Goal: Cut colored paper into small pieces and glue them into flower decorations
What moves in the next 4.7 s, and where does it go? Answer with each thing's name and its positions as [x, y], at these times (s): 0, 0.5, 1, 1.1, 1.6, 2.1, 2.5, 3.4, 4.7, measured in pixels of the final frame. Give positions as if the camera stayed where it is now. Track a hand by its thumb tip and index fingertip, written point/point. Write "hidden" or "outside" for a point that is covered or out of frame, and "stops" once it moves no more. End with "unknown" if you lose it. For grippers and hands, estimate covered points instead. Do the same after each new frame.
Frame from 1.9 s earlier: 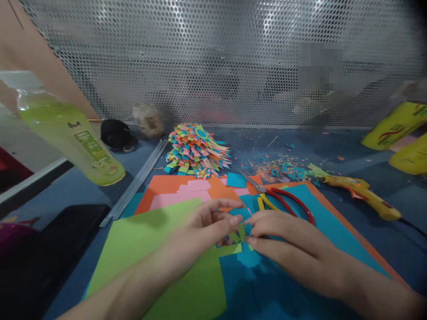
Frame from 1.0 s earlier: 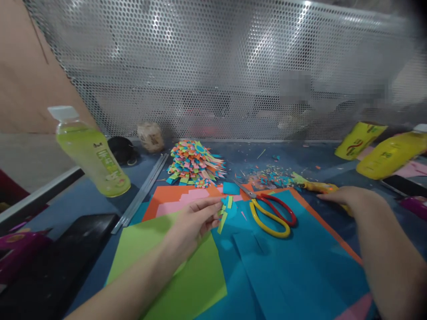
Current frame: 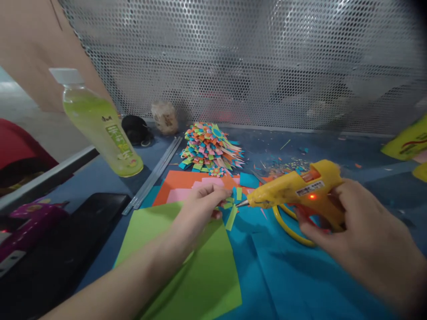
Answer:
yellow hot glue gun: [304, 189] [303, 192] [302, 194] [301, 194] [303, 197] [303, 196] [303, 195] [312, 188] [385, 190]
right hand: [299, 210]/[319, 204] [311, 209]/[322, 210] [316, 209]/[321, 212] [315, 209]/[322, 212] [314, 210]/[317, 210] [317, 208]/[318, 210] [316, 208]/[321, 214] [305, 205]/[330, 204] [369, 197]/[370, 194]

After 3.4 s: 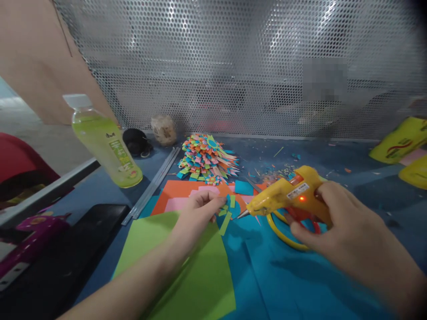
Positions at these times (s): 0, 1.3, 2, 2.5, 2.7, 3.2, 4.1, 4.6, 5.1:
blue paper flower with orange center and green petals: [228, 211] [229, 211] [229, 216] [236, 222] [241, 226] [260, 217] [263, 235] stops
yellow hot glue gun: [294, 195] [370, 194] [372, 200] stops
left hand: [228, 195]/[218, 207] [232, 195]/[222, 208] [234, 200]/[222, 211] [238, 208]/[229, 218] [232, 199]/[232, 218] [239, 236]/[258, 233] [247, 239]/[261, 236] [249, 236]/[265, 238] [252, 235]/[262, 236]
right hand: [291, 211]/[312, 209] [359, 201]/[360, 198] [324, 171]/[329, 164] [250, 217]/[240, 213] [255, 222]/[247, 223] [256, 219]/[263, 231] [284, 234]/[272, 235] [281, 234]/[271, 234] [283, 235]/[269, 234]

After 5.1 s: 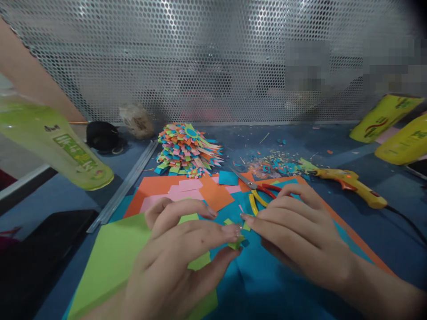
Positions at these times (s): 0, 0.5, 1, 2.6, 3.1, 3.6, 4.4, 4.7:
left hand: [226, 235]/[234, 237] [222, 238]/[232, 246] [219, 236]/[232, 245] unknown
right hand: [260, 231]/[246, 230] [260, 229]/[248, 227] [260, 229]/[249, 227] [259, 226]/[249, 226] [258, 228]/[248, 224] [259, 225]/[251, 224] [255, 225]/[250, 228] [250, 226]/[260, 240]

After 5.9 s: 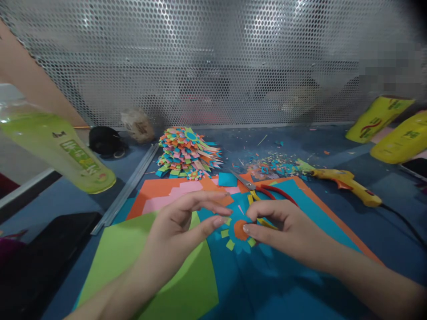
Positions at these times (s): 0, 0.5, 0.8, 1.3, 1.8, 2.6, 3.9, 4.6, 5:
blue paper flower with orange center and green petals: [240, 230] [239, 230] [239, 229] [237, 230] [237, 231] [236, 232] [240, 227] [243, 221] [242, 216]
left hand: [224, 219]/[226, 206] [225, 220]/[225, 206] [224, 216]/[226, 203] [227, 217]/[229, 208] [226, 215]/[228, 206] [228, 221]/[226, 211] [231, 230]/[228, 193] [228, 236]/[224, 195] [220, 228]/[217, 192]
right hand: [243, 227]/[249, 239] [244, 229]/[251, 241] [243, 226]/[251, 239] [242, 227]/[255, 240] [242, 228]/[250, 240] [242, 229]/[252, 241] [261, 253]/[244, 231] [267, 248]/[248, 227] [266, 235]/[248, 220]

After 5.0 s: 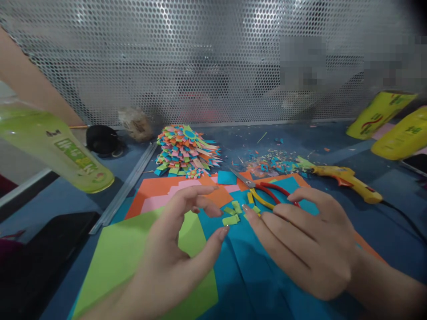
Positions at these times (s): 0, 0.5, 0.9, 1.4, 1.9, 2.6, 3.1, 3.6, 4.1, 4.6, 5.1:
blue paper flower with orange center and green petals: [241, 214] [240, 216] [240, 217] [240, 218] [240, 217] [240, 218] [237, 222] [240, 223] [240, 227] [236, 218] [232, 209]
left hand: [218, 227]/[215, 190] [221, 228]/[222, 206] [218, 227]/[221, 207] [220, 230]/[223, 210] [218, 228]/[222, 222] [220, 230]/[224, 216] [217, 219]/[220, 208] [216, 215]/[223, 203] [222, 213]/[226, 199] [235, 229]/[227, 203] [227, 220]/[220, 202]
right hand: [265, 234]/[247, 218] [262, 237]/[245, 222] [262, 242]/[245, 224] [259, 241]/[245, 225] [261, 246]/[244, 225] [263, 248]/[243, 226] [253, 224]/[248, 228] [240, 222]/[249, 232] [240, 227]/[252, 236] [244, 216]/[255, 240] [247, 198]/[248, 215]

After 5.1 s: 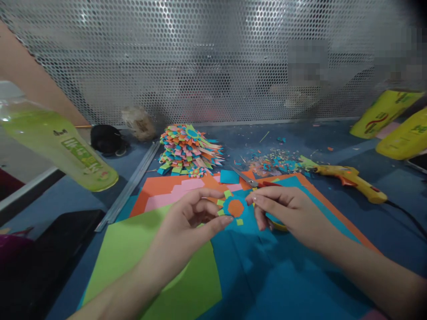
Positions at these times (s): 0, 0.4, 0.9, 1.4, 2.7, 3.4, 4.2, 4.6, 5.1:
blue paper flower with orange center and green petals: [235, 208] [234, 207] [234, 207] [231, 202] [228, 198] [232, 204] stops
left hand: [230, 218]/[223, 201] [230, 216]/[223, 199] [229, 216]/[222, 200] [228, 212]/[220, 197] [224, 205]/[209, 184] [227, 211]/[215, 189] [226, 209]/[214, 187] [227, 214]/[216, 192] [226, 212]/[215, 190]
right hand: [251, 197]/[251, 214] [246, 209]/[254, 217] [258, 185]/[267, 202] [254, 201]/[251, 190] [247, 217]/[230, 212] [258, 196]/[239, 185] [252, 217]/[264, 231] [267, 198]/[262, 208] [246, 210]/[241, 208]

